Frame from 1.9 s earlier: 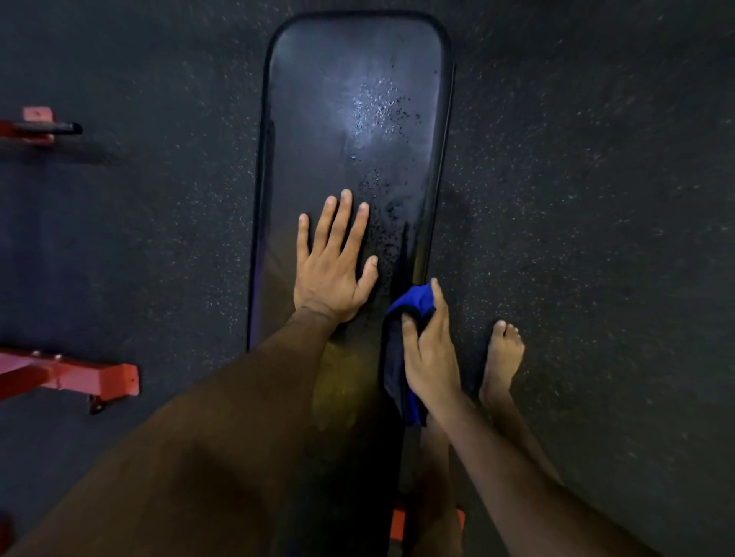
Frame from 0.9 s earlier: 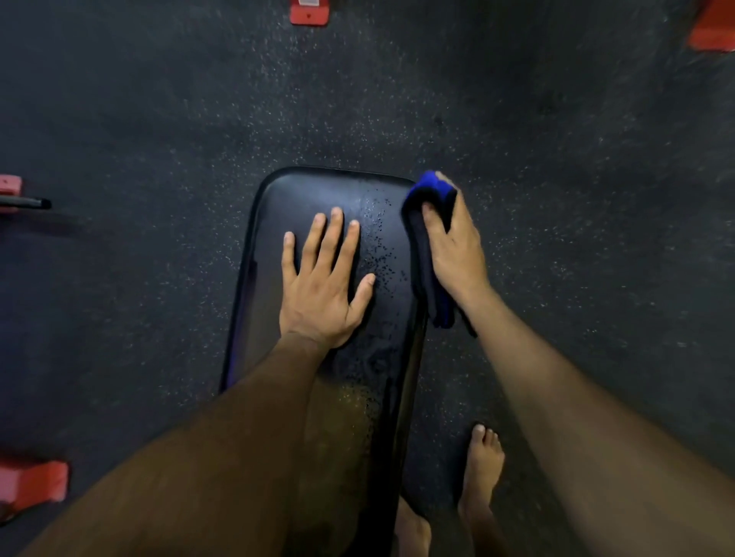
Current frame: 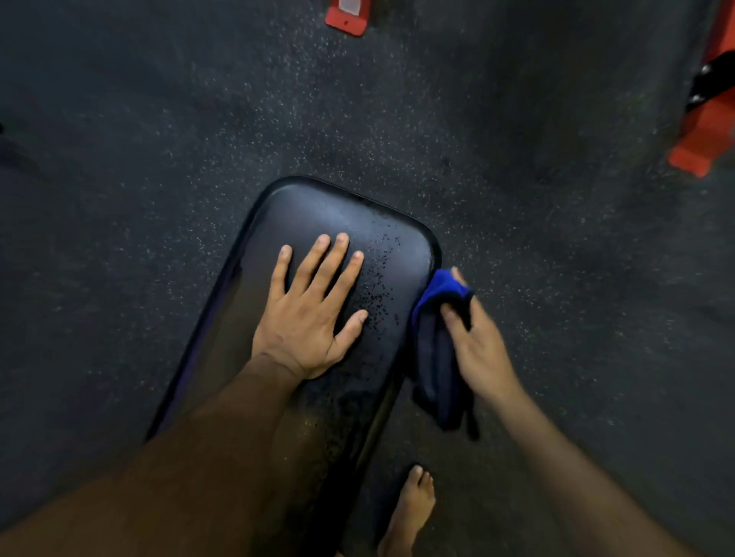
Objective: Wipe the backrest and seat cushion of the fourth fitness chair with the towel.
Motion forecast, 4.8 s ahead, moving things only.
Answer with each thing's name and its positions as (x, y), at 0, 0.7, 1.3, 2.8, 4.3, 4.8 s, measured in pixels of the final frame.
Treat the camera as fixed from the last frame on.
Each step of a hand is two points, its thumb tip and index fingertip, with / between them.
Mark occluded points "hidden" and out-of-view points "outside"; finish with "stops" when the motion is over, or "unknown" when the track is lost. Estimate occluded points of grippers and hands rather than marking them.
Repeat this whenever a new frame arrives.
blue and black towel: (442, 345) (306, 188) (324, 197) outside (330, 479) (412, 268)
left hand: (358, 309)/(349, 252) (352, 304)/(347, 249) (350, 305)/(346, 250) outside (207, 510)/(152, 488) (210, 503)/(157, 480)
right hand: (449, 296)/(455, 261) (259, 176)/(259, 172) (305, 191)/(296, 174) outside (327, 507)/(276, 481) (384, 268)/(380, 222)

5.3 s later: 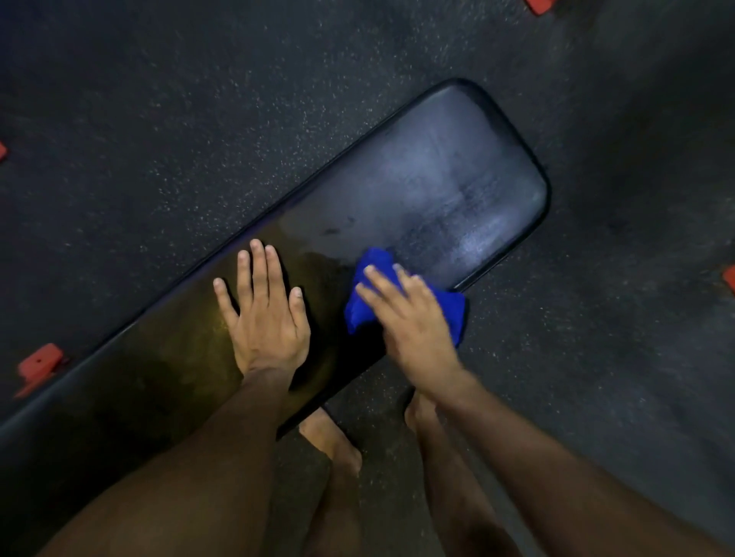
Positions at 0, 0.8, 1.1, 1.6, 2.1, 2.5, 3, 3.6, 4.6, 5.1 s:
blue and black towel: (404, 304) (381, 308) (525, 197) (471, 109) (487, 134) (496, 179) (447, 182) (388, 167) (326, 212) outside
left hand: (289, 289)/(258, 251) (297, 290)/(260, 250) (294, 288)/(258, 249) (297, 289)/(259, 250) (294, 289)/(258, 250) (294, 289)/(258, 251) (292, 288)/(256, 250) (270, 287)/(231, 258) (276, 297)/(237, 258) outside
right hand: (395, 317)/(371, 281) (356, 324)/(337, 288) (529, 203)/(522, 157) (438, 104)/(439, 72) (470, 134)/(459, 96) (488, 195)/(461, 151) (445, 206)/(410, 161) (361, 189)/(344, 145) (301, 221)/(284, 195) outside/(243, 546)

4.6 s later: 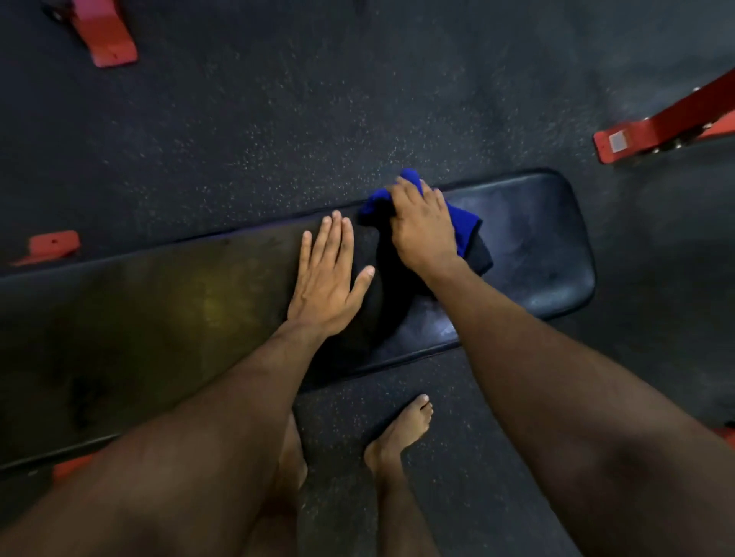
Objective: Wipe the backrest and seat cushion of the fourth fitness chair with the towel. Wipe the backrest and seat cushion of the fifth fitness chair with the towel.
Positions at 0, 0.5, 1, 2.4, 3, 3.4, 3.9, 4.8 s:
blue and black towel: (425, 223) (491, 494) hidden hidden hidden hidden hidden hidden
left hand: (365, 267)/(344, 224) (161, 507)/(178, 384) unknown
right hand: (404, 220)/(396, 196) (512, 460)/(442, 371) unknown

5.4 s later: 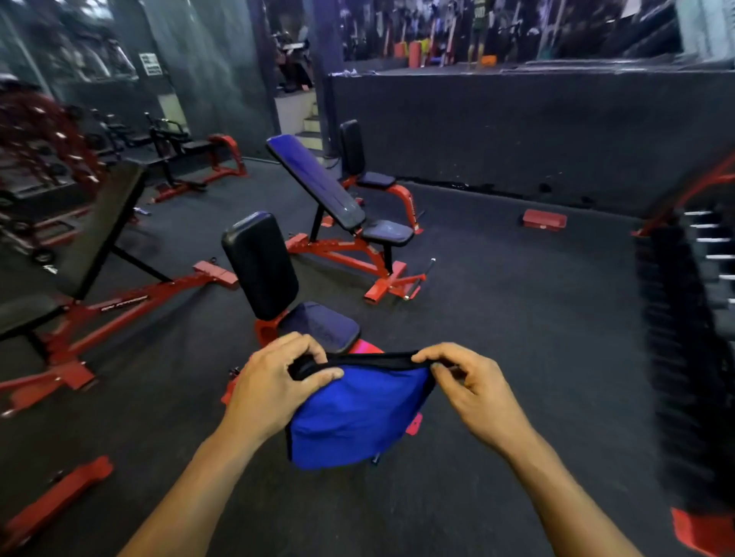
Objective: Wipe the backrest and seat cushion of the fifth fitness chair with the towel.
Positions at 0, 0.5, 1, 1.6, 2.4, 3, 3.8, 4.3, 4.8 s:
blue and black towel: (354, 408) (318, 365) (285, 292) (267, 265) (218, 208) (220, 231) (232, 220) (228, 218) (241, 216)
left hand: (341, 374)/(321, 369) (274, 335)/(273, 318) (267, 290)/(263, 296) (251, 263)/(240, 247) (188, 208)/(190, 197) (189, 227)/(200, 215) (215, 234)/(221, 226) (240, 237)/(250, 232) (250, 237)/(259, 237)
right hand: (431, 372)/(412, 364) (352, 310)/(354, 304) (306, 246)/(305, 239) (278, 249)/(272, 250) (243, 194)/(235, 187) (244, 217)/(238, 226) (221, 223)/(231, 226) (214, 231)/(223, 220) (225, 227)/(238, 214)

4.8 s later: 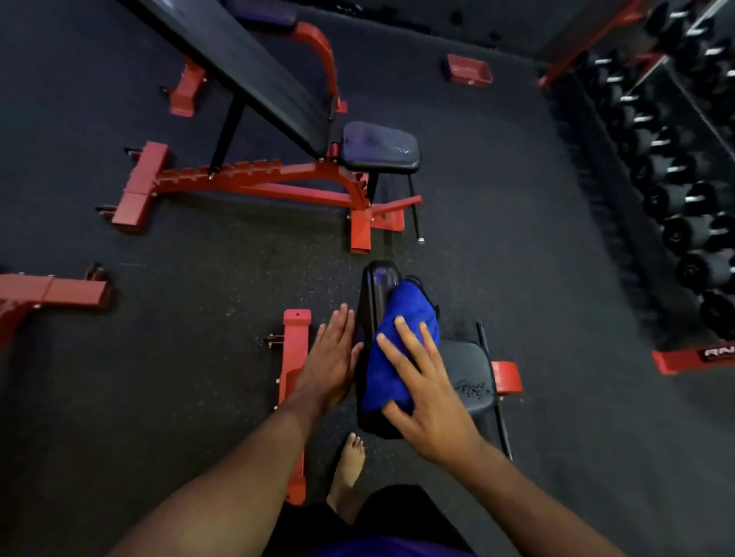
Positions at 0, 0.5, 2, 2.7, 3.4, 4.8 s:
blue and black towel: (402, 342) (398, 290) (439, 302) (487, 424) (499, 370) (415, 300)
left hand: (361, 342)/(346, 313) (363, 349)/(350, 318) (343, 346)/(338, 308) (389, 339)/(385, 286) (425, 319)/(406, 269) (425, 301)/(402, 263)
right hand: (383, 400)/(379, 336) (397, 354)/(378, 303) (445, 282)/(435, 271) (535, 405)/(512, 400) (543, 341)/(511, 344) (405, 287)/(399, 276)

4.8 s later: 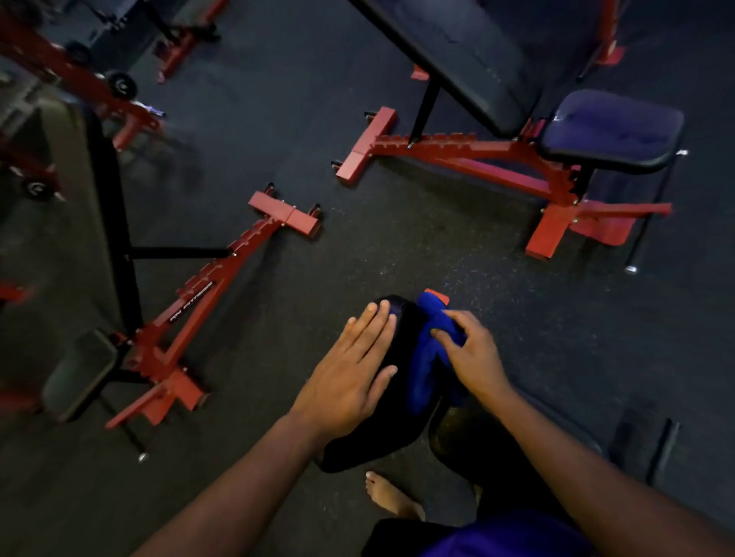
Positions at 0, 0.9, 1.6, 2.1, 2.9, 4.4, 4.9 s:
blue and black towel: (436, 354) (443, 333) (432, 325) (403, 316) (462, 349) (519, 368) (454, 324)
left hand: (394, 365)/(392, 314) (389, 358)/(389, 313) (387, 358)/(389, 314) (382, 355)/(384, 315) (390, 362)/(388, 314) (431, 346)/(446, 308) (429, 333)/(442, 317)
right hand: (431, 335)/(432, 319) (423, 313)/(413, 318) (421, 295)/(405, 306) (399, 278)/(390, 291) (452, 297)/(460, 306) (520, 326)/(524, 331) (435, 303)/(437, 314)

